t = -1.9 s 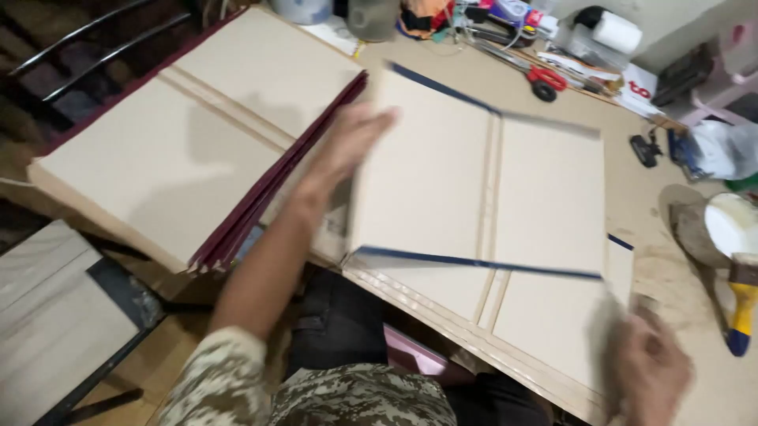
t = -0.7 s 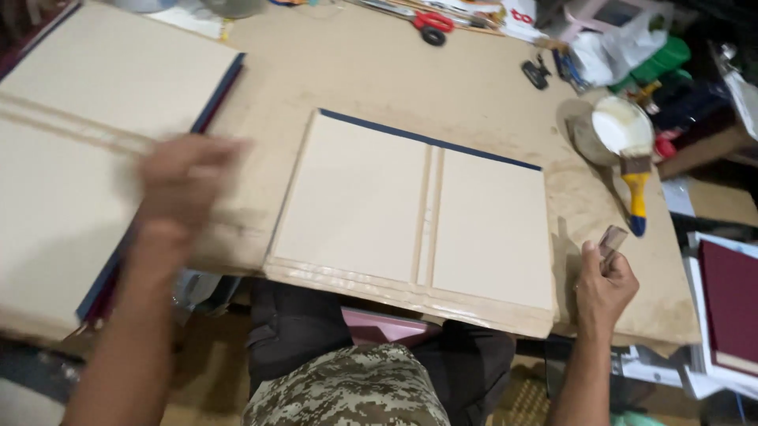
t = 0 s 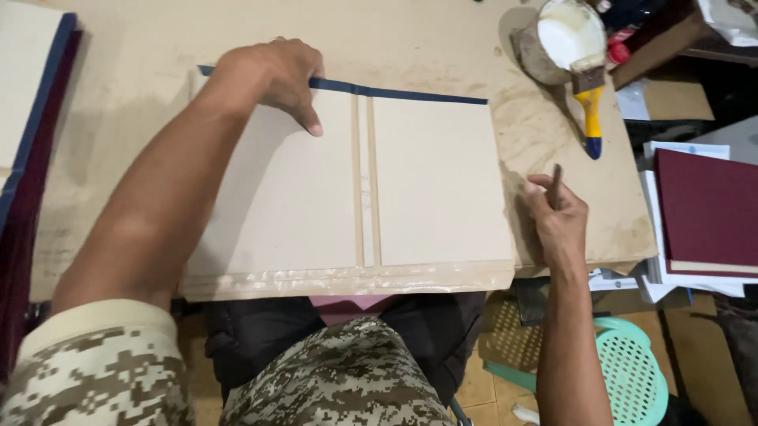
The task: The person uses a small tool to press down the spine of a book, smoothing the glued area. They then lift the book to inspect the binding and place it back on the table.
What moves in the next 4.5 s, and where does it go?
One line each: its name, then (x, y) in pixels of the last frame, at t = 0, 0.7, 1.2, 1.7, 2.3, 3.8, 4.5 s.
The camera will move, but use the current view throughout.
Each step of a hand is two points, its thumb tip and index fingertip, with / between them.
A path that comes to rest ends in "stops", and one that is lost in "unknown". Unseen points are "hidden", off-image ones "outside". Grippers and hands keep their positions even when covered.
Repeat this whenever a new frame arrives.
small brown folding tool: (555, 183) (556, 178) (557, 174) (555, 160) (478, 179) (420, 175) (373, 191)
navy-edged book cover: (365, 183) (383, 229) (374, 98) (351, 136) (350, 138) (352, 135) (349, 132)
left hand: (317, 134)/(311, 89) (245, 266)/(300, 220) (377, 202)/(405, 110) (430, 217)/(433, 179) (437, 210)/(434, 177) (362, 204)/(370, 173) (343, 193)/(354, 164)
right hand: (527, 186)/(528, 181) (539, 224)/(554, 206) (518, 172)/(525, 182) (553, 171)/(536, 170) (482, 194)/(481, 190) (417, 199)/(419, 184) (374, 208)/(378, 187)

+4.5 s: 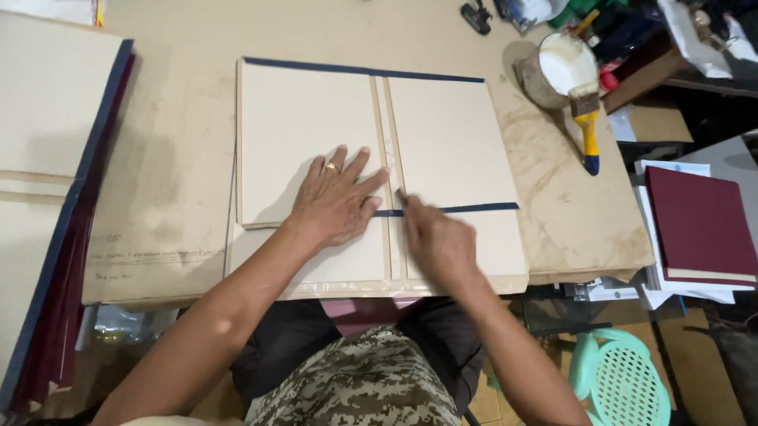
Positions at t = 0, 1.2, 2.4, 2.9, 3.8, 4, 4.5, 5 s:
small brown folding tool: (403, 198) (367, 175) (253, 216) (292, 202) (291, 203) (271, 211) (396, 206) (417, 209)
left hand: (378, 199)/(384, 173) (272, 216)/(280, 179) (239, 222)/(257, 179) (246, 229)/(257, 224) (195, 205)/(192, 202) (259, 207)/(259, 208) (265, 210)/(259, 210) (268, 198)/(255, 215)
right hand: (405, 213)/(407, 194) (363, 199)/(359, 183) (272, 243)/(267, 212) (289, 222)/(303, 203) (289, 225)/(297, 204) (286, 235)/(281, 204) (391, 223)/(402, 208) (415, 228)/(419, 212)

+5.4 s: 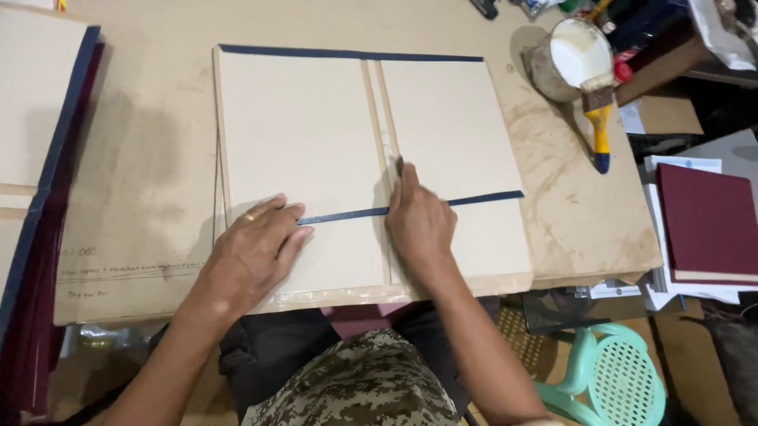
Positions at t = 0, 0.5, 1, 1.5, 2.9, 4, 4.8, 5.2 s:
small brown folding tool: (400, 167) (512, 191) (461, 195) (392, 205) (595, 186) (601, 206) (574, 195) (560, 173)
navy-edged book cover: (383, 133) (385, 135) (401, 137) (387, 137) (16, 164) (19, 231) stops
navy-edged book cover: (379, 254) (379, 254) (379, 254) (379, 254) (379, 254) (379, 254) (409, 187) (413, 138)
left hand: (307, 235)/(295, 234) (163, 222)/(155, 233) (275, 243)/(267, 227) (265, 252)/(255, 228) outside (256, 242)/(235, 156) (319, 126)/(310, 80) (321, 62)/(281, 57)
right hand: (397, 187)/(407, 173) (507, 204)/(507, 192) (465, 214)/(469, 194) (395, 221)/(397, 204) (589, 197)/(581, 211) (574, 203)/(572, 204) (535, 208)/(548, 180) (527, 191)/(564, 199)

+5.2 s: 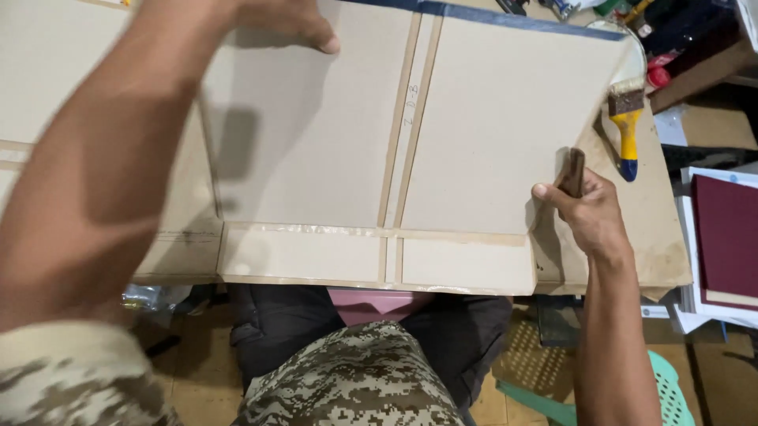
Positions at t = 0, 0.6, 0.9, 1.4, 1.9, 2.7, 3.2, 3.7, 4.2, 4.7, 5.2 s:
small brown folding tool: (573, 173) (579, 213) (555, 168) (503, 250) (523, 199) (484, 196) (422, 208) (434, 177) (435, 186) (342, 212) (339, 186)
navy-edged book cover: (410, 118) (420, 137) (379, 152) (386, 136) (389, 141) (379, 141) (366, 135) (363, 136) (349, 137) (335, 137) (332, 143)
left hand: (337, 50)/(301, 45) (343, 141)/outside (430, 252)/(463, 193) (469, 219)/(463, 183) (448, 220)/(438, 181) (425, 215)/(422, 177) (416, 197)/(418, 175) (383, 206)/(394, 176) (333, 220)/(338, 172) (331, 202)/(344, 172) (275, 211)/(288, 178)
right hand: (538, 190)/(576, 200) (553, 205)/(557, 212) (523, 176)/(524, 180) (509, 262)/(511, 248) (513, 211)/(518, 205) (482, 213)/(481, 199) (430, 223)/(432, 201) (429, 200)/(433, 184) (425, 210)/(433, 198) (350, 232)/(353, 210) (343, 207)/(343, 194)

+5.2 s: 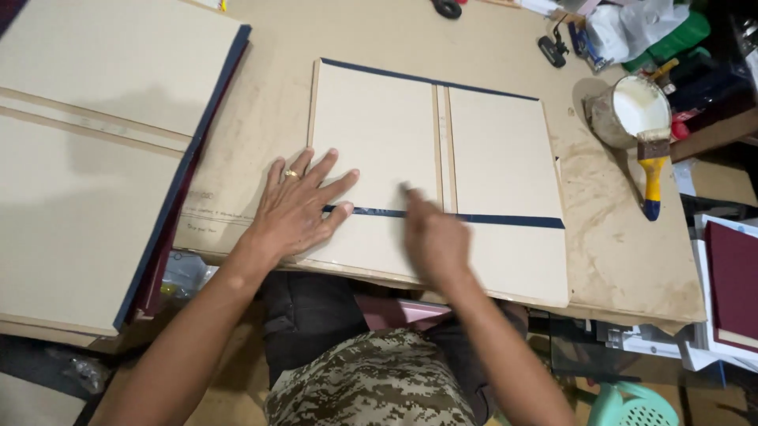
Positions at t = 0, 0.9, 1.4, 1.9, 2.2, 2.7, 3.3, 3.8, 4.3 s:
small brown folding tool: (405, 191) (394, 188) (373, 192) (451, 224) (443, 182) (457, 177) (499, 210) (535, 216) (372, 213)
navy-edged book cover: (444, 148) (437, 148) (438, 146) (443, 144) (450, 144) (457, 147) (466, 146) (463, 148) (456, 152)
left hand: (348, 207)/(358, 178) (307, 204)/(330, 178) (302, 211)/(321, 172) (398, 240)/(411, 211) (417, 243)/(431, 220) (433, 242)/(441, 221) (459, 242)/(456, 222) (445, 253)/(442, 218) (332, 243)/(326, 212)
right hand: (409, 210)/(405, 199) (394, 208)/(391, 188) (373, 221)/(375, 195) (447, 239)/(451, 225) (444, 198)/(446, 185) (453, 195)/(457, 180) (506, 224)/(504, 217) (532, 226)/(529, 231) (375, 237)/(371, 207)

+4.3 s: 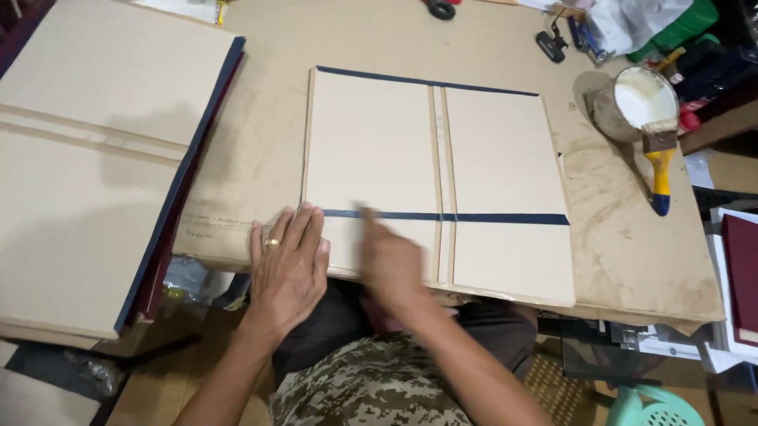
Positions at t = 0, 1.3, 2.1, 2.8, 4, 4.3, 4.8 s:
small brown folding tool: (365, 213) (603, 206) (620, 225) (644, 241) (629, 260) (624, 265) (594, 210)
navy-edged book cover: (443, 149) (234, 132) (70, 145) (313, 106) stops
navy-edged book cover: (445, 252) (445, 252) (445, 252) (461, 205) (487, 263) (495, 208) (437, 167)
left hand: (325, 244)/(320, 214) (66, 240)/outside outside (390, 176)/(404, 109) (402, 161)/(370, 166) (384, 120)/(379, 72) (481, 249)/(500, 215)
right hand: (368, 237)/(365, 208) (593, 222)/(589, 215) (596, 224)/(601, 222) (616, 241)/(618, 233) (608, 296)/(596, 269) (594, 254)/(605, 272) (570, 204)/(565, 221)

